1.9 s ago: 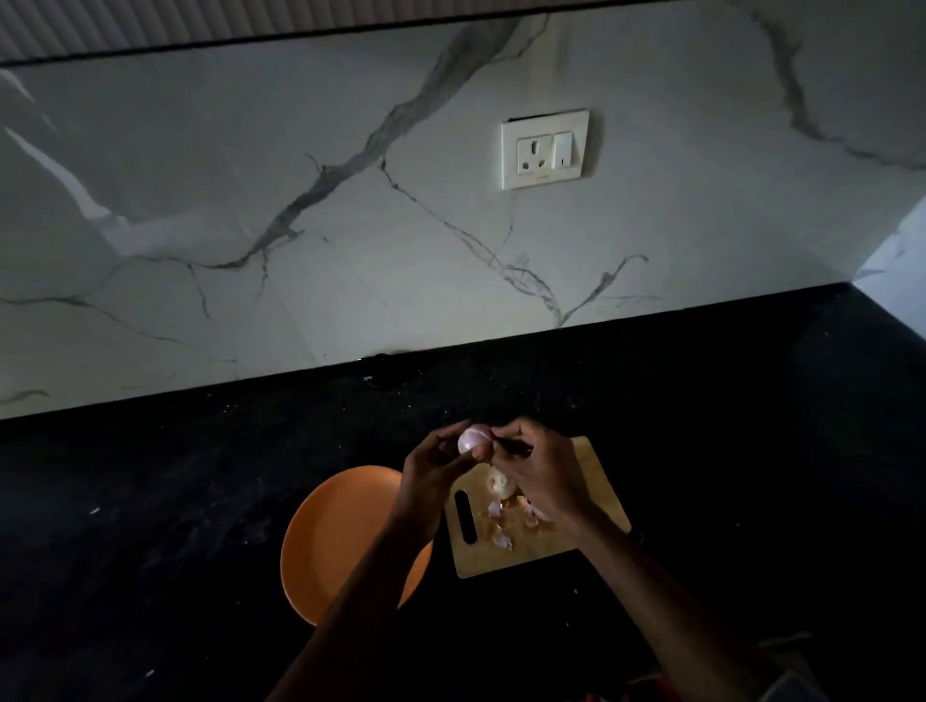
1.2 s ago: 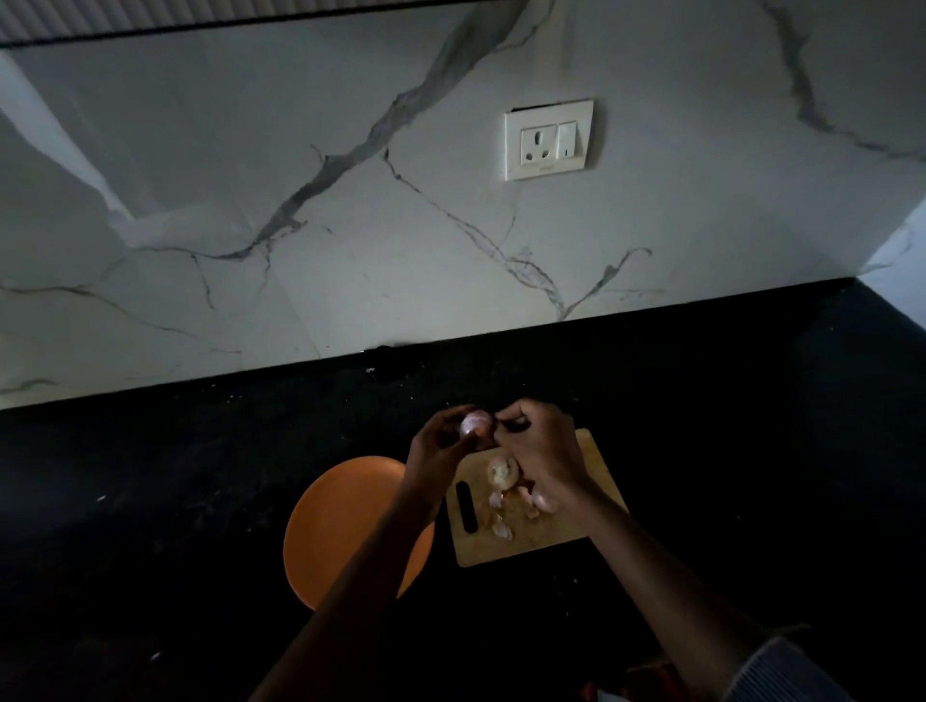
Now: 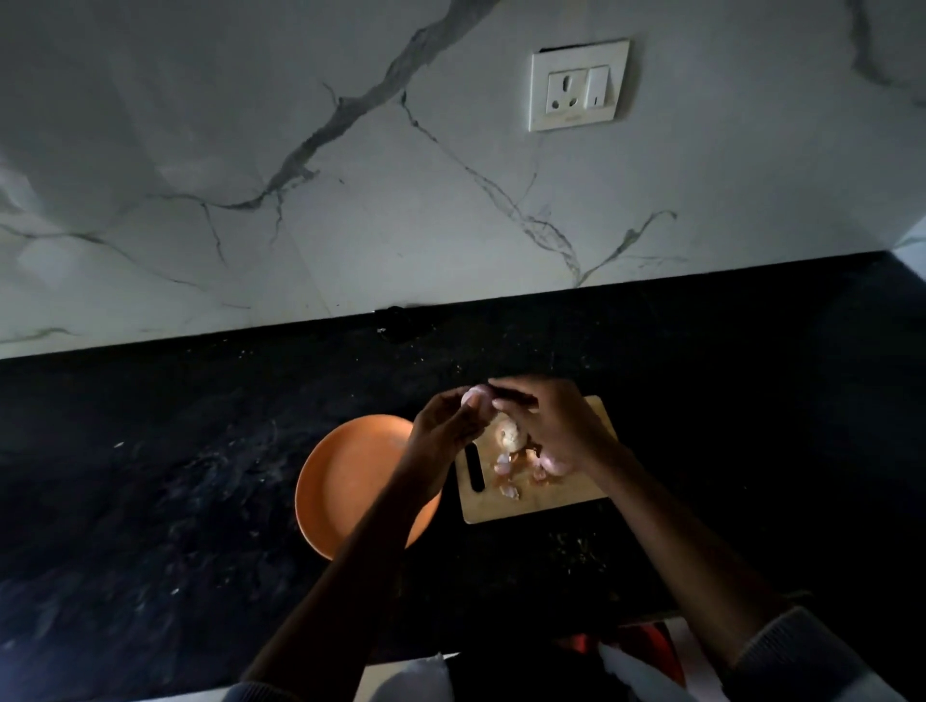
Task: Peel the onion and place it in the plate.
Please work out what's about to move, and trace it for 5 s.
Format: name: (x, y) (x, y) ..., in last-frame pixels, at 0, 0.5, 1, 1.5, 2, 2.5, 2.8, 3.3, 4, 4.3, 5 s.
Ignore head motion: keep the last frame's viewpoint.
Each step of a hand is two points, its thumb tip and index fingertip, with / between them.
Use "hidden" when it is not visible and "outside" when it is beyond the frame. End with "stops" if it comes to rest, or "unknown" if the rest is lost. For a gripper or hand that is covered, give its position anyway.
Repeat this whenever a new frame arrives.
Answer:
small red onion: (477, 401) (483, 403) (480, 398) (482, 432) (480, 417) (488, 412) (486, 414) (475, 415) (486, 414) (482, 410) (492, 420)
left hand: (477, 402)/(493, 396) (485, 400)/(488, 392) (475, 402)/(483, 387) (472, 430)/(480, 424) (488, 413)/(483, 410) (478, 412)/(486, 406) (496, 422)/(486, 403) (472, 412)/(480, 432) (479, 404)/(496, 419) (488, 392)/(495, 418) (480, 414)/(488, 412)
right hand: (497, 402)/(492, 376) (495, 409)/(496, 392) (509, 387)/(508, 384) (516, 454)/(510, 439) (495, 422)/(485, 398) (508, 397)/(505, 393) (505, 400)/(502, 395) (516, 448)/(509, 440) (497, 411)/(494, 385) (493, 414)/(491, 395) (514, 403)/(505, 393)

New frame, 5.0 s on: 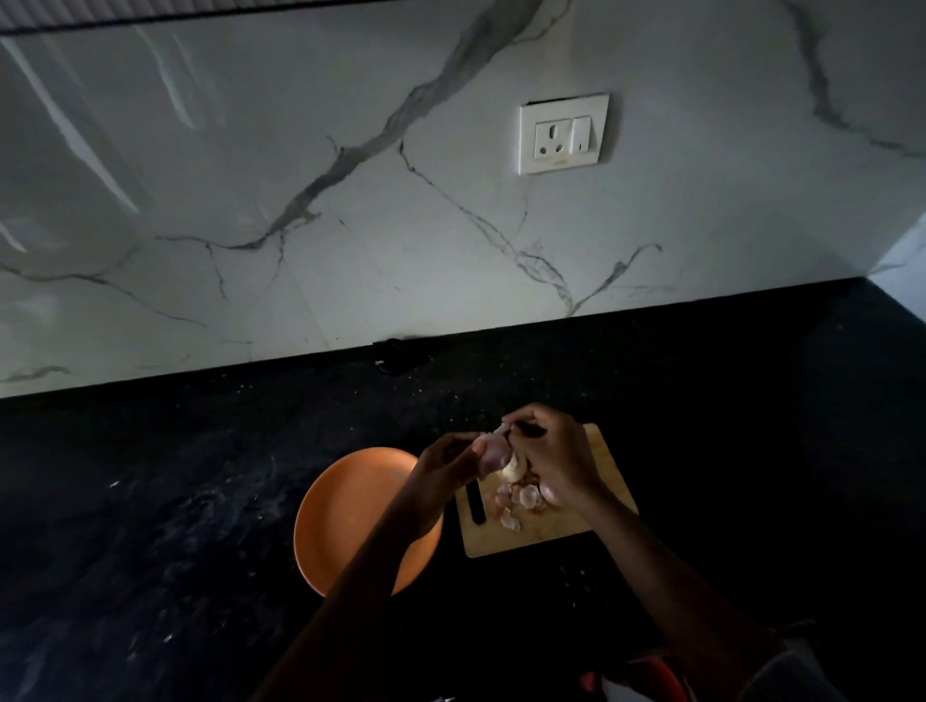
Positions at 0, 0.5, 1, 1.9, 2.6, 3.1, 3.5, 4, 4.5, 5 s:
small red onion: (492, 450) (482, 458) (467, 450) (478, 445) (480, 428) (484, 429) (489, 434) (466, 428) (484, 431) (484, 434)
left hand: (480, 445)/(487, 443) (473, 448)/(480, 444) (464, 443)/(479, 444) (483, 442)/(477, 438) (489, 433)/(462, 420) (482, 440)/(461, 419) (500, 446)/(468, 423) (453, 432)/(461, 418) (475, 419)/(480, 432) (478, 427)/(480, 429)
right hand: (513, 433)/(504, 424) (495, 442)/(494, 436) (517, 455)/(514, 455) (494, 449)/(493, 430) (501, 436)/(502, 421) (511, 430)/(502, 414) (515, 422)/(510, 418) (528, 475)/(518, 467) (493, 437)/(492, 414) (485, 435)/(492, 421)

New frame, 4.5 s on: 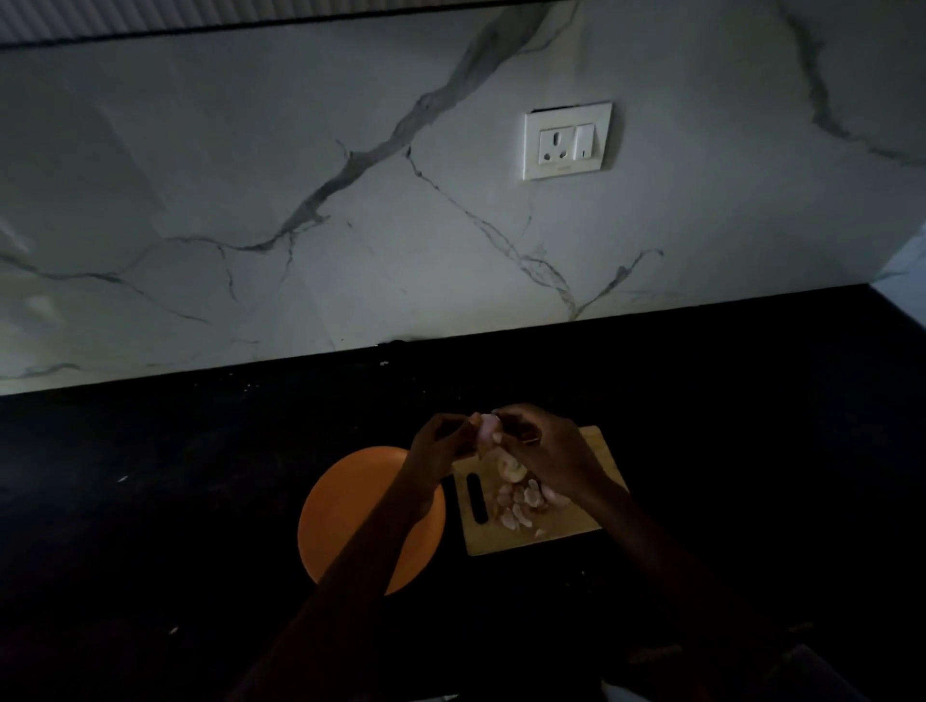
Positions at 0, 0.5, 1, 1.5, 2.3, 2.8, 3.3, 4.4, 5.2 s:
small red onion: (486, 430) (487, 433) (487, 430) (487, 434) (489, 425) (461, 416) (468, 422) (488, 416) (483, 418)
left hand: (478, 418)/(482, 431) (481, 426)/(482, 429) (484, 429)/(477, 422) (480, 436)/(476, 428) (499, 413)/(500, 435) (453, 419)/(468, 426) (459, 416)/(471, 428) (476, 411)/(501, 420) (487, 422)/(501, 430)
right hand: (495, 436)/(495, 413) (487, 434)/(495, 420) (485, 438)/(498, 419) (493, 441)/(500, 426) (498, 430)/(507, 422) (532, 430)/(529, 425) (506, 442)/(506, 417) (489, 421)/(498, 413) (493, 414)/(498, 411)

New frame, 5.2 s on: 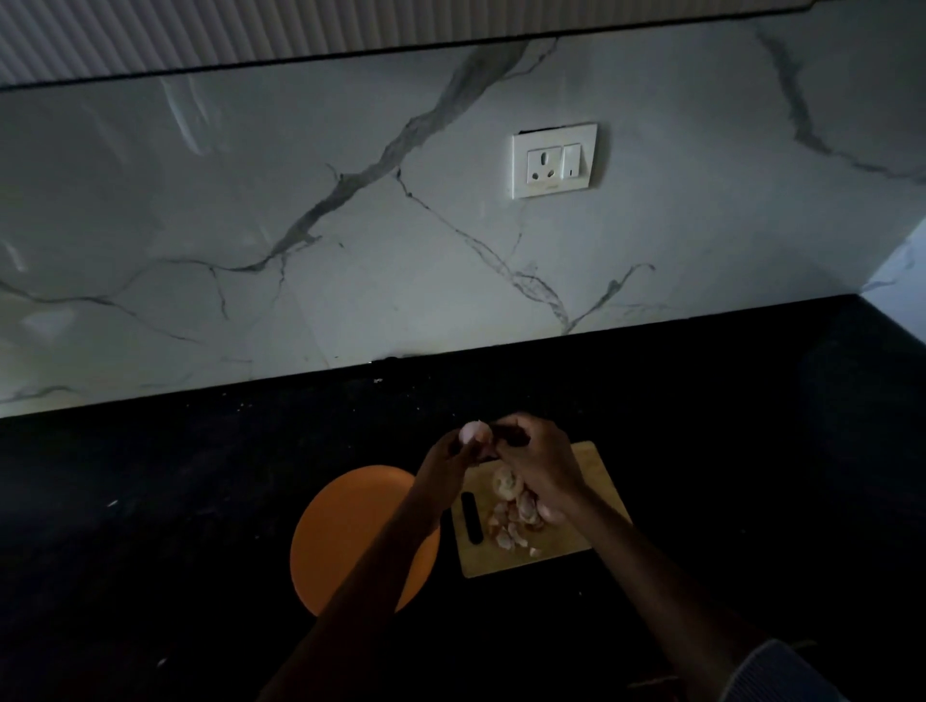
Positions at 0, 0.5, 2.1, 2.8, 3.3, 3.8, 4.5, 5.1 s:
small red onion: (476, 437) (455, 443) (470, 444) (456, 444) (459, 435) (449, 437) (469, 434) (475, 442)
left hand: (480, 440)/(494, 449) (450, 436)/(459, 441) (461, 436)/(482, 437) (437, 438)/(466, 449) (440, 422)/(474, 434) (434, 424)/(457, 435) (457, 416)/(474, 426) (463, 422)/(478, 431)
right hand: (486, 433)/(491, 430) (521, 475)/(508, 475) (497, 433)/(493, 427) (488, 453)/(489, 433) (481, 437)/(476, 426) (507, 460)/(501, 460) (480, 434)/(476, 421) (490, 425)/(487, 428)

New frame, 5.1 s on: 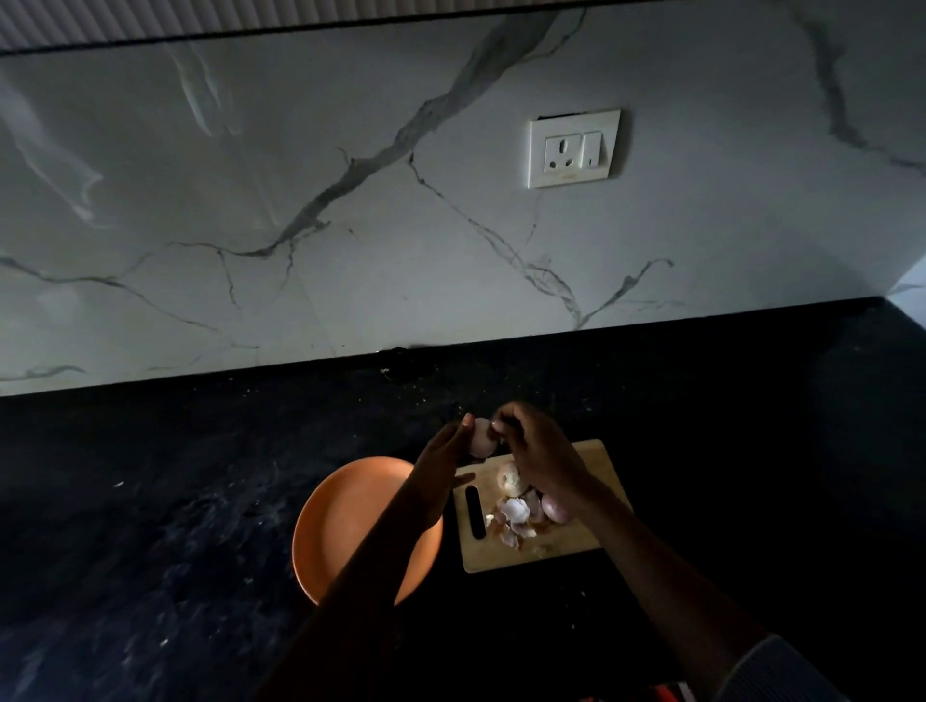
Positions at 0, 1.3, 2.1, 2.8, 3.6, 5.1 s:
left hand: (469, 417)/(485, 427) (484, 429)/(476, 424) (486, 423)/(489, 424) (491, 425)/(492, 425) (496, 421)/(495, 427) (461, 414)/(480, 425)
right hand: (498, 421)/(494, 424) (487, 434)/(498, 438) (491, 434)/(498, 439) (488, 433)/(506, 442) (491, 438)/(506, 440) (493, 423)/(490, 423)

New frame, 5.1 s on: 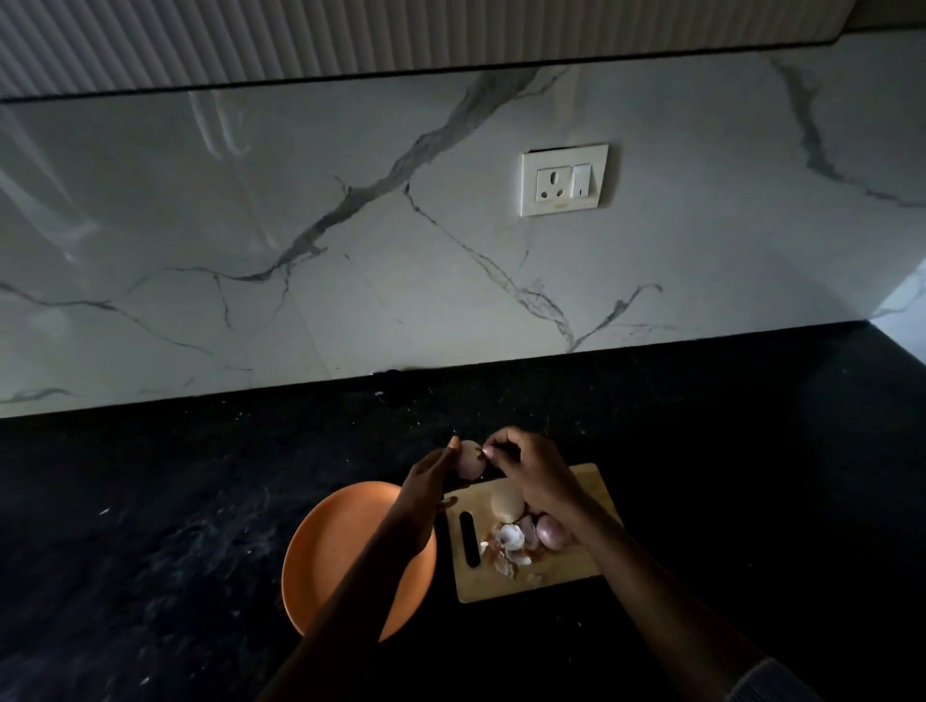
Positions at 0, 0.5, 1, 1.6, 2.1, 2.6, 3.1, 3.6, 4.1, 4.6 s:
small red onion: (469, 460) (467, 448) (462, 441) (463, 438) (463, 438) (464, 429) (462, 424) (467, 412) (462, 422) (475, 427)
left hand: (455, 440)/(474, 450) (454, 429)/(471, 446) (460, 422)/(477, 447) (457, 419)/(475, 439) (452, 418)/(475, 443) (451, 415)/(474, 423) (461, 427)/(460, 414) (467, 427)/(458, 411) (453, 417)/(468, 422) (469, 422)/(476, 417)
right hand: (487, 448)/(484, 448) (478, 444)/(476, 429) (476, 455)/(476, 425) (485, 432)/(483, 430) (482, 431)/(479, 423) (482, 415)/(479, 415) (481, 419)/(478, 411) (491, 404)/(486, 402) (490, 454)/(489, 439) (493, 424)/(496, 423)

